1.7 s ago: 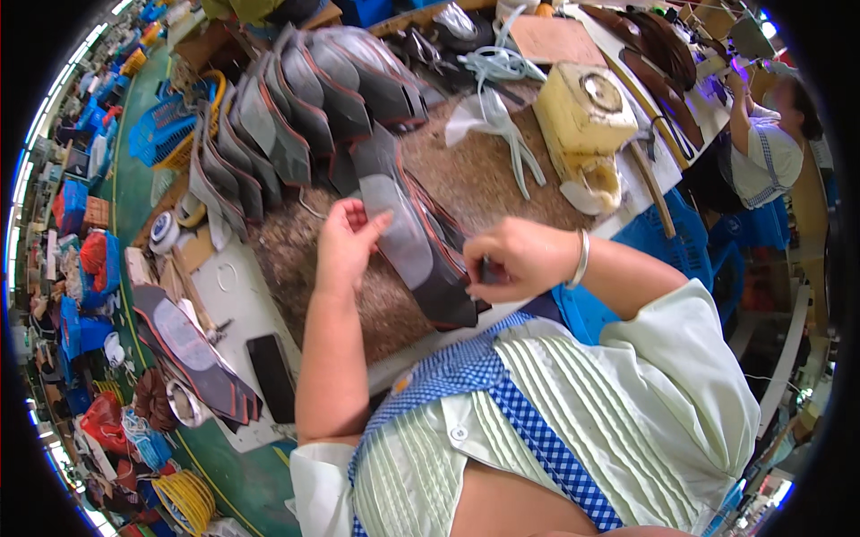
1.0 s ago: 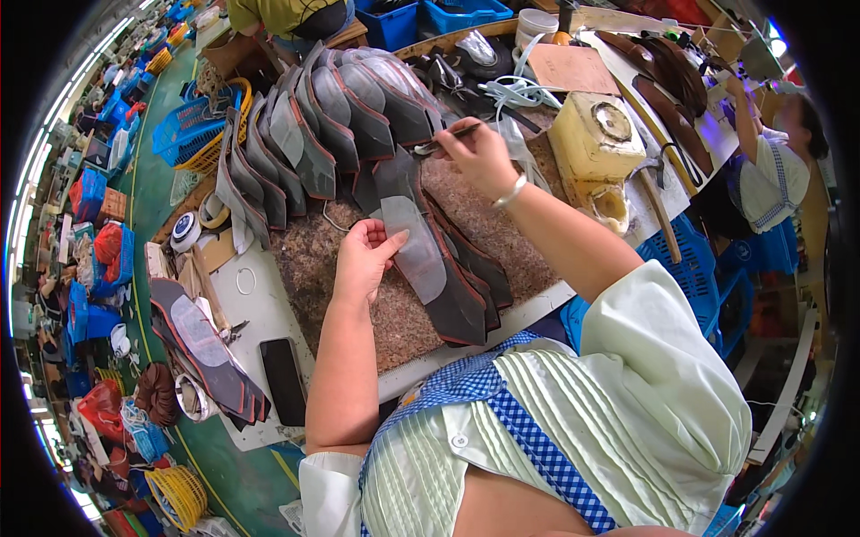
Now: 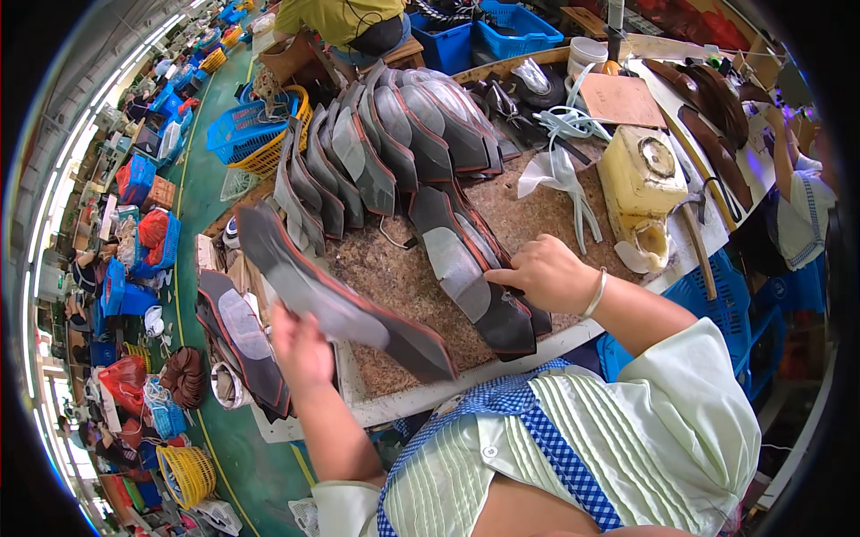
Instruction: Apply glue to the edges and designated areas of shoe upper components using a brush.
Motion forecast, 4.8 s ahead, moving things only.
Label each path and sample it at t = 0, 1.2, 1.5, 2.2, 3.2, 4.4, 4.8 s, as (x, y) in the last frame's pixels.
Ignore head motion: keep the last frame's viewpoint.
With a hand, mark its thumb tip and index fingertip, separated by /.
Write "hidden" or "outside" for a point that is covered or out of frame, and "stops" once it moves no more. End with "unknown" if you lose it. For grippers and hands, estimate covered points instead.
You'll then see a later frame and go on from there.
black-handled glue brush: (512, 287) (671, 221) (690, 247) (448, 207) (482, 253) (535, 279) (710, 213)
gray shoe upper with orange trim: (460, 273) (454, 285) (434, 319) (456, 296) (456, 297) (297, 210) (318, 181)
gray shoe upper with orange trim: hidden (493, 271) (482, 291) (495, 300) stops
left hand: (314, 312)/(298, 274) (434, 269)/(435, 262) (429, 326)/(421, 300) (443, 294)/(442, 294) (440, 293)/(437, 291) (271, 210)/(266, 196) (282, 183)/(282, 181)
right hand: (522, 287)/(498, 276) (664, 220)/(670, 229) (693, 230)/(690, 236) (443, 216)/(453, 210) (474, 262)/(481, 250) (523, 283)/(530, 271) (715, 217)/(710, 212)

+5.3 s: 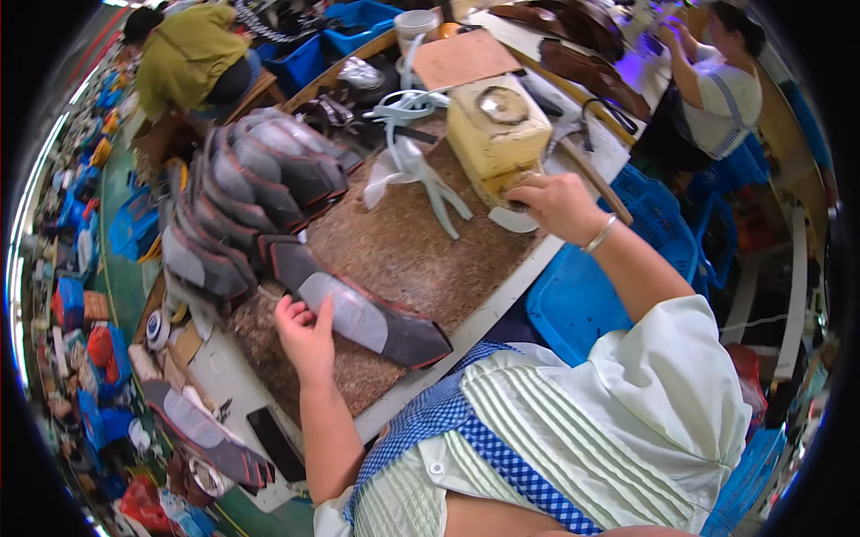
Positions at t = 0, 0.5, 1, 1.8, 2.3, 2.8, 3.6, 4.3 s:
black-handled glue brush: (519, 204) (500, 232) (336, 242) (364, 284) (372, 306) (541, 182) (577, 188) (293, 249)
gray shoe upper with orange trim: (349, 311) (327, 316) (321, 320) (321, 328) (215, 406) hidden hidden hidden
gray shoe upper with orange trim: hidden hidden hidden hidden (322, 299) (322, 299) (322, 307) (348, 321)
left hand: (326, 301)/(292, 295) (337, 304)/(306, 298) (345, 304)/(318, 300) (335, 299)/(320, 289) (274, 402)/(243, 372) (164, 275)/(160, 270) (313, 310)/(296, 295) (338, 321)/(319, 317)
right hand: (528, 211)/(515, 196) (502, 223)/(500, 215) (331, 248)/(344, 238) (365, 304)/(364, 285) (379, 297)/(358, 296) (533, 179)/(544, 177) (569, 172)/(576, 179) (285, 254)/(296, 242)

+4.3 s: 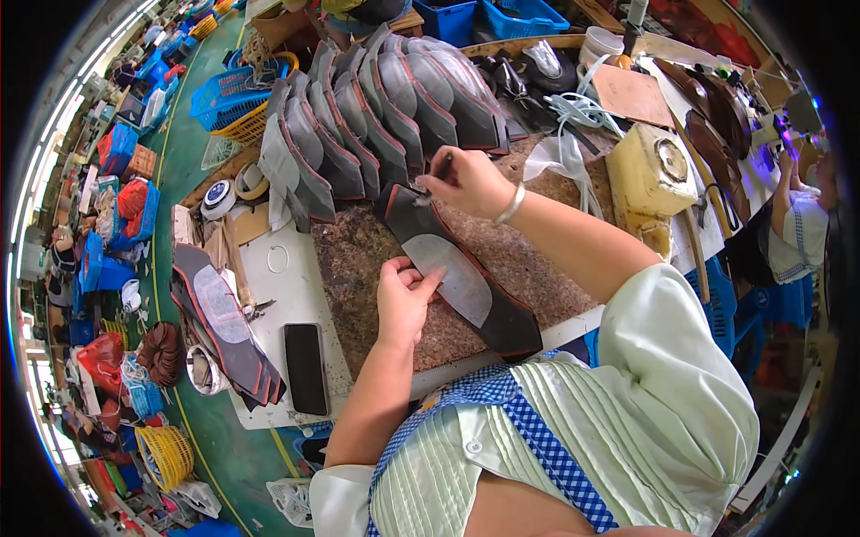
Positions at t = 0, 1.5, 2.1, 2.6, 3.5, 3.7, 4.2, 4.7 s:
black-handled glue brush: (435, 181) (542, 319) (689, 207) hidden hidden hidden hidden hidden
gray shoe upper with orange trim: (450, 275) (450, 277) (359, 288) (289, 171) hidden hidden hidden hidden
gray shoe upper with orange trim: (222, 311) (222, 311) (222, 311) (222, 311) (202, 290) (306, 319) (404, 308) (407, 260)
left hand: (440, 271)/(417, 259) (433, 267)/(422, 256) (358, 310)/(338, 269) (259, 160)/(259, 155) (252, 306)/(232, 304) (339, 352)/(326, 347) (417, 350)/(336, 276) (433, 271)/(379, 268)
right hand: (426, 182)/(439, 176) (535, 330)/(536, 323) (667, 209)/(701, 192) (609, 235)/(624, 210) (548, 296)/(552, 274) (474, 350)/(446, 334) (462, 335)/(461, 239) (459, 265)/(448, 239)

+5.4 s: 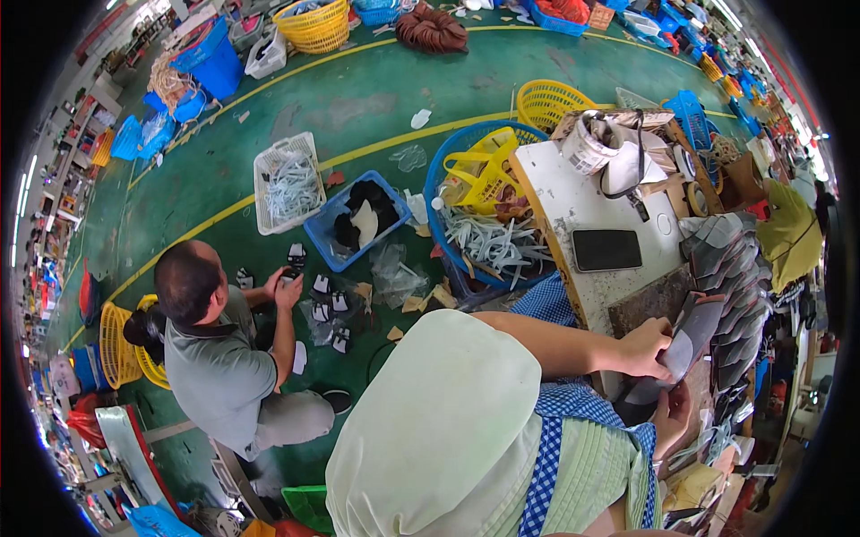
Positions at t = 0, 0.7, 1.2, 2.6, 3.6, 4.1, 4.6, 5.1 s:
black-handled glue brush: hidden hidden hidden (668, 506) (685, 384) (674, 403) (677, 417) (670, 395)
gray shoe upper with orange trim: (679, 352) (727, 438) (679, 369) (662, 351) (654, 354) (655, 349) (657, 347) (700, 286)
left hand: (664, 381)/(663, 354) (670, 408)/(682, 371) (670, 373)/(686, 357) (672, 338)/(664, 335) (666, 344)/(660, 340) (668, 338)/(663, 334) (669, 339)/(666, 336) (698, 275)/(706, 259)
right hand: (664, 395)/(682, 383) (711, 456)/(728, 441) (632, 430)/(634, 426) (666, 501)/(670, 500) (684, 372)/(679, 382) (670, 398)/(672, 399) (676, 412)/(678, 414) (671, 396)/(682, 385)

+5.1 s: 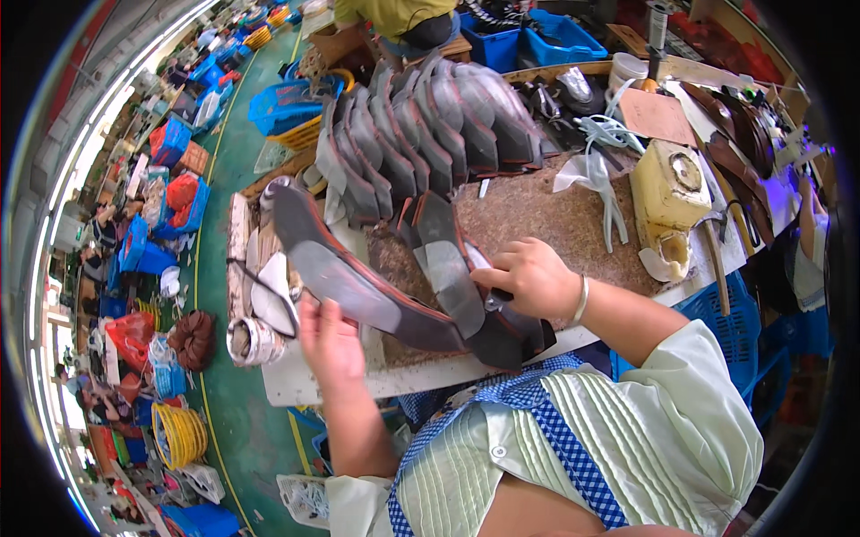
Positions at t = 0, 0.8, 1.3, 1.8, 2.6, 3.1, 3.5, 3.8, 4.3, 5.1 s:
black-handled glue brush: (499, 295) (671, 248) (577, 225) (483, 260) (486, 260) (518, 303) (580, 273) (530, 275) (730, 237) (627, 263)
gray shoe upper with orange trim: (349, 289) (468, 102) stops
gray shoe upper with orange trim: (450, 282) (450, 282) (453, 284) (457, 292) (455, 290) (417, 326) (473, 202) (313, 224) hidden hidden
gray shoe upper with orange trim: hidden (486, 276) (486, 276) (486, 276) (486, 276) (486, 276) (486, 276) (486, 276) (486, 276) (463, 280)
left hand: (335, 298)/(323, 272) (424, 96)/(412, 99) (438, 274)/(421, 261) (449, 281)/(431, 270) (447, 281)/(433, 271) (421, 356)/(414, 316) (436, 220)/(428, 191) (260, 223)/(266, 186) (371, 73)/(372, 85) (458, 277)/(417, 255)
right hand: (502, 289)/(488, 278) (662, 248)/(671, 244) (584, 217)/(583, 219) (484, 266)/(490, 267) (493, 268)/(496, 264) (522, 303)/(507, 289) (565, 275)/(541, 238) (512, 317)/(483, 303) (723, 233)/(726, 245) (626, 239)/(625, 241)

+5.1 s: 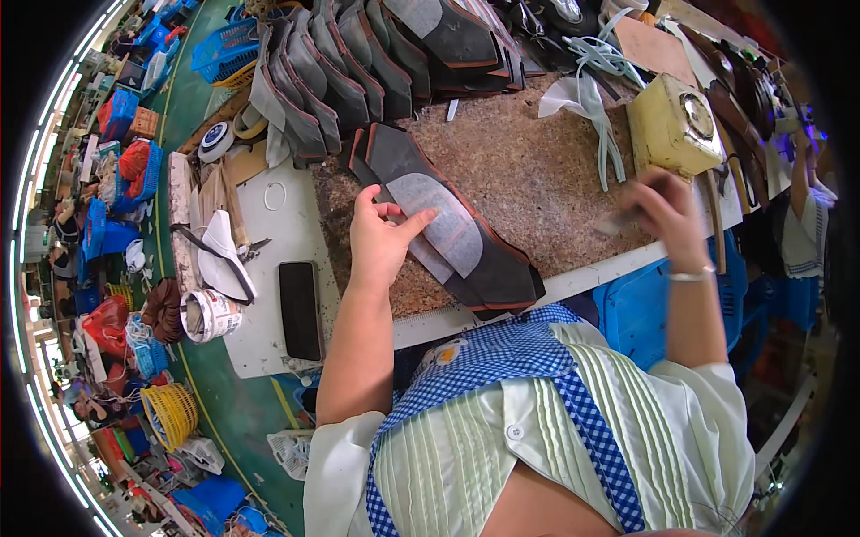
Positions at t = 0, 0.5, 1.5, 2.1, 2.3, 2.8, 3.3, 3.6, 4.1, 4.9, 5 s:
black-handled glue brush: (634, 211) (449, 142) (531, 230) (521, 210) (542, 245) (546, 200) (482, 239) (496, 258) (680, 215) (713, 192) (732, 195)
gray shoe upper with orange trim: (438, 222) (433, 219) (443, 222) (442, 224) (441, 226) (435, 229) (361, 309) (348, 138) (400, 14) (413, 21) (413, 21)
gray shoe upper with orange trim: (421, 250) (421, 250) (421, 250) (421, 250) (421, 250) (421, 250) (421, 250) (421, 250) (421, 250) (438, 217) (446, 224)
left hand: (430, 214)/(381, 189) (434, 224)/(390, 196) (429, 214)/(398, 194) (430, 216)/(401, 196) (430, 214)/(404, 196) (437, 236)/(431, 202) (350, 321)/(325, 287) (281, 199)/(265, 139) (340, 13)/(332, 9) (418, 224)/(403, 206) (427, 230)/(411, 213)
right hand: (635, 183)/(633, 185) (434, 140)/(447, 140) (515, 237)/(521, 228) (517, 240)/(518, 230) (538, 255)/(534, 245) (510, 213)/(506, 204) (494, 234)/(455, 228) (503, 243)/(466, 224) (671, 216)/(681, 217) (717, 189)/(720, 194) (722, 193)/(725, 202)

